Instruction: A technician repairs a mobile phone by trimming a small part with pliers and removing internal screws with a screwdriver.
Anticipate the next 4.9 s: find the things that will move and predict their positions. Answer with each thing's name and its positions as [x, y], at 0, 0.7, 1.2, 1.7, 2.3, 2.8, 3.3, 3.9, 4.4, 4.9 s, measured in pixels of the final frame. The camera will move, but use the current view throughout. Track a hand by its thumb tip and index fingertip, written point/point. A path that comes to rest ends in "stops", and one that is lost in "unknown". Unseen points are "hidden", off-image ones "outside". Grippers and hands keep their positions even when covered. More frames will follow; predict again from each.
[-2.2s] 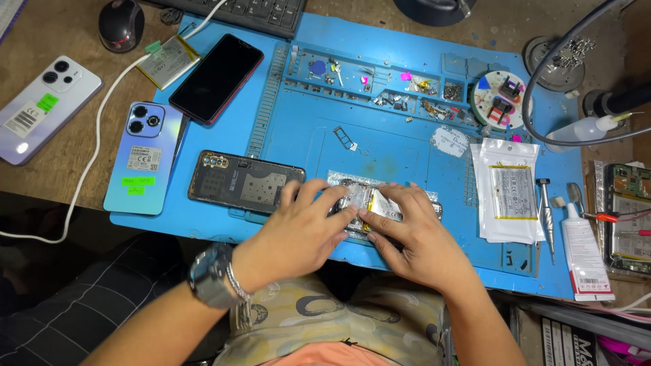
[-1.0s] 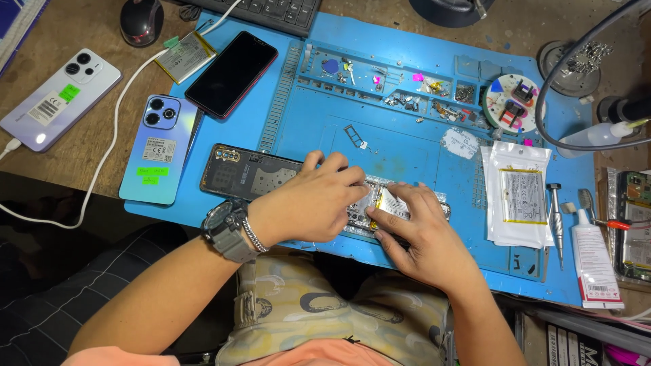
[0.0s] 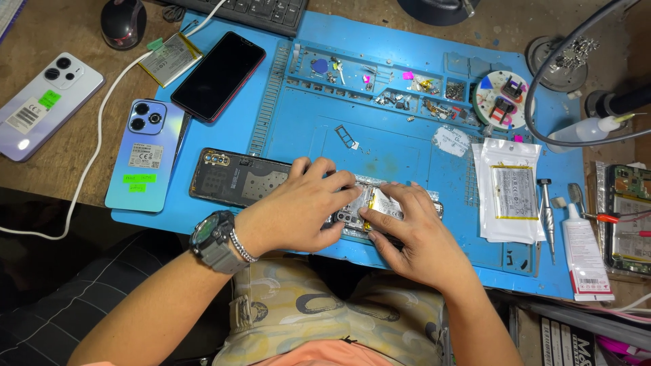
small white sponge piece: [559, 201] [559, 201] [559, 201] [562, 212] [567, 229] [546, 251] [552, 270] [542, 267] [537, 273] [407, 291]
left hand: [340, 225]/[350, 200] [330, 218]/[355, 202] [330, 226]/[357, 202] [333, 225]/[357, 201] [334, 226]/[356, 200] [333, 225]/[356, 201] [334, 223]/[356, 200] [332, 224]/[355, 200] [333, 225]/[355, 201] [340, 226]/[356, 220]
right hand: [371, 233]/[359, 212] [372, 233]/[360, 212] [374, 231]/[366, 214] [568, 203]/[565, 190] [565, 236]/[589, 221] [547, 260]/[558, 262] [549, 282]/[564, 270] [540, 280]/[556, 268] [535, 285]/[555, 274] [406, 302]/[415, 289]

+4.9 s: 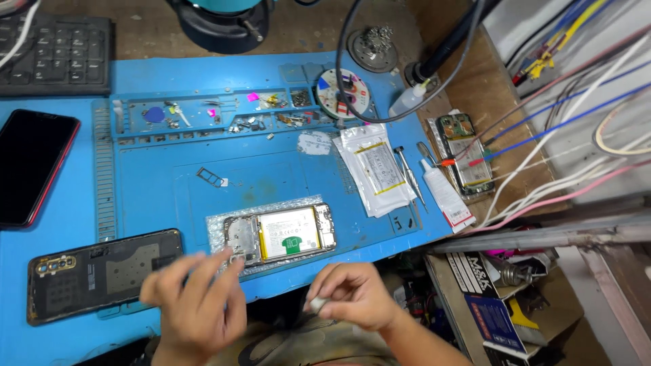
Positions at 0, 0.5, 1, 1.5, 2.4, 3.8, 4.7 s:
small white sponge piece: [317, 304] [325, 331] [332, 332] [354, 331] [439, 356] [453, 336] [465, 358]
left hand: [225, 277]/[240, 263] [326, 335]/[322, 326] [329, 338]/[331, 324] [349, 332]/[351, 331] [425, 353]/[426, 353] [444, 339]/[444, 338] outside
right hand: [320, 314]/[323, 298] [326, 333]/[329, 324] [334, 333]/[337, 330] [379, 334]/[372, 330] outside unknown

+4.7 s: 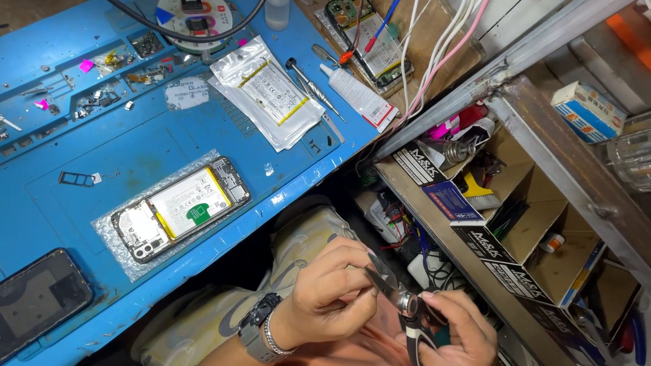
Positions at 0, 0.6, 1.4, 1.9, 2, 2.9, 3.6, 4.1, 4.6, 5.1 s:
small white sponge piece: [372, 260] [378, 275] [374, 282] [374, 281] [374, 280] [369, 282] [370, 281] [364, 281] stops
black-handled scissors: [407, 304] [414, 305] [411, 307] [409, 305] [409, 304] [406, 309] [425, 303] [409, 308] [406, 307] [421, 305]
left hand: [375, 281]/[380, 284] [362, 273]/[372, 275] [360, 277]/[368, 276] [361, 276]/[367, 277] [359, 277]/[366, 276] [352, 269]/[361, 284] [360, 272]/[361, 281] [358, 283]/[359, 275] [356, 285]/[359, 283] [360, 283]/[358, 276]
right hand: [392, 331]/[423, 294] [403, 329]/[432, 290] [405, 328]/[432, 292] [410, 323]/[428, 311] [411, 322]/[429, 321] [409, 330]/[426, 295] [414, 337]/[442, 291] [411, 323]/[438, 295] [422, 318]/[435, 297] [418, 322]/[442, 292]

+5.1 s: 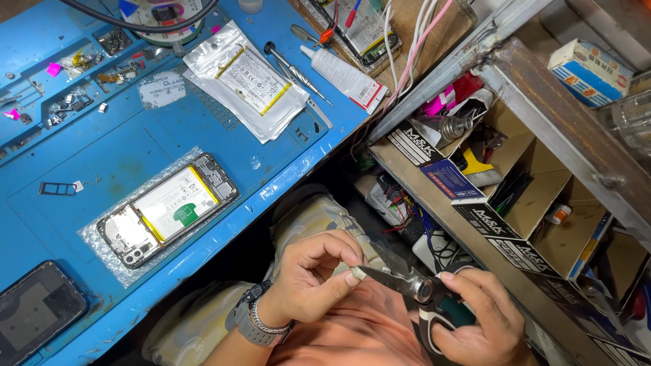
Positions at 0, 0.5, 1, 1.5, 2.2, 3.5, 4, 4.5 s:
small white sponge piece: [358, 273] [362, 275] [360, 278] [359, 271] [365, 274] [364, 274] [380, 259] [383, 247]
black-handled scissors: [423, 290] [410, 295] [411, 296] [430, 291] [412, 293] [415, 296] [606, 316] hidden
left hand: [356, 274]/[354, 267] [353, 279]/[359, 272] [351, 276]/[359, 276] [355, 270]/[357, 269] [355, 278]/[358, 275] [355, 276]/[364, 268] [375, 261]/[370, 262] [377, 250]/[362, 254]
right hand: [422, 307]/[445, 275] [426, 308]/[440, 281] [428, 307]/[437, 281] [425, 308]/[454, 276] [430, 303]/[441, 280] [429, 306]/[444, 279] [599, 329]/[620, 333] [635, 326]/[650, 330]

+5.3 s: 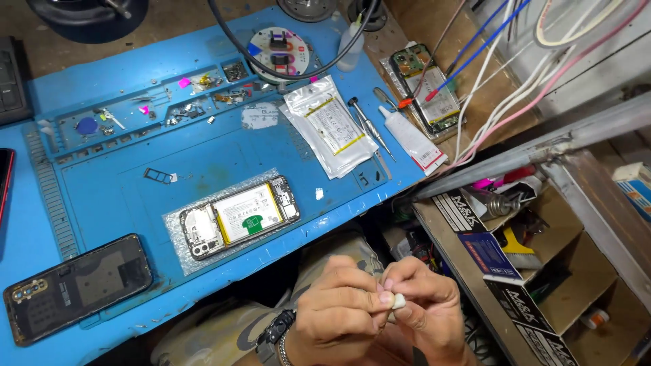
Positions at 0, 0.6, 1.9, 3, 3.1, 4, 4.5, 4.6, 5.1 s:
small white sponge piece: [398, 301] [386, 283] [442, 195] [467, 224] [469, 224] [473, 226] [427, 258] [432, 244] [455, 240]
clear squeeze bottle with needle tip: [351, 47] [351, 47] [351, 35] [461, 128] [461, 130] [467, 133] [373, 36] [366, 28] [359, 50]
left hand: [393, 314]/[380, 326] [372, 306]/[367, 312] [361, 51]/[351, 32] [479, 152]/[497, 141] [481, 152]/[499, 140] [487, 159]/[507, 145] [385, 56]/[376, 25] [378, 44]/[366, 23] [351, 85]/[343, 54]
right hand: [401, 309]/[398, 288] [386, 293]/[382, 288] [443, 200]/[435, 204] [474, 223]/[460, 223] [475, 224]/[461, 223] [480, 227]/[466, 226] [426, 252]/[420, 252] [436, 247]/[430, 247] [455, 238]/[450, 236]

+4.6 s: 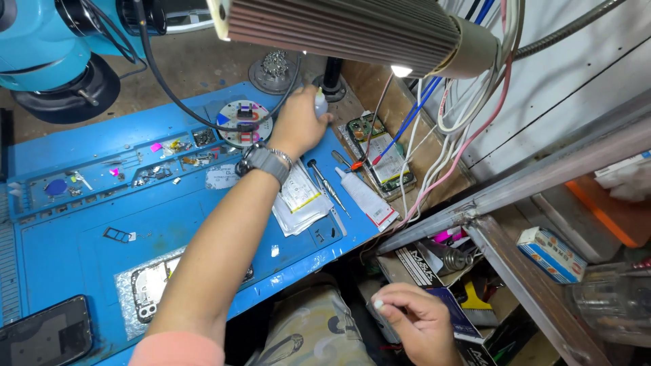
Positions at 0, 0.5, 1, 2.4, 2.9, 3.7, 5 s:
small white sponge piece: [378, 303] [395, 300] [346, 313] [286, 325] [290, 308] [199, 300] hidden
clear squeeze bottle with needle tip: [320, 104] [317, 121] stops
left hand: [331, 117]/[320, 100] [309, 150]/[302, 124] [307, 323]/[323, 293] [258, 320]/[263, 300] [213, 338]/[220, 324] [157, 328]/[124, 289] [128, 328]/[102, 292]
right hand: [381, 306]/[377, 306] [395, 298]/[390, 296] [346, 314]/[347, 302] [292, 325]/[289, 316] [293, 304]/[285, 301] [204, 303]/[202, 297] [143, 306]/[132, 310]

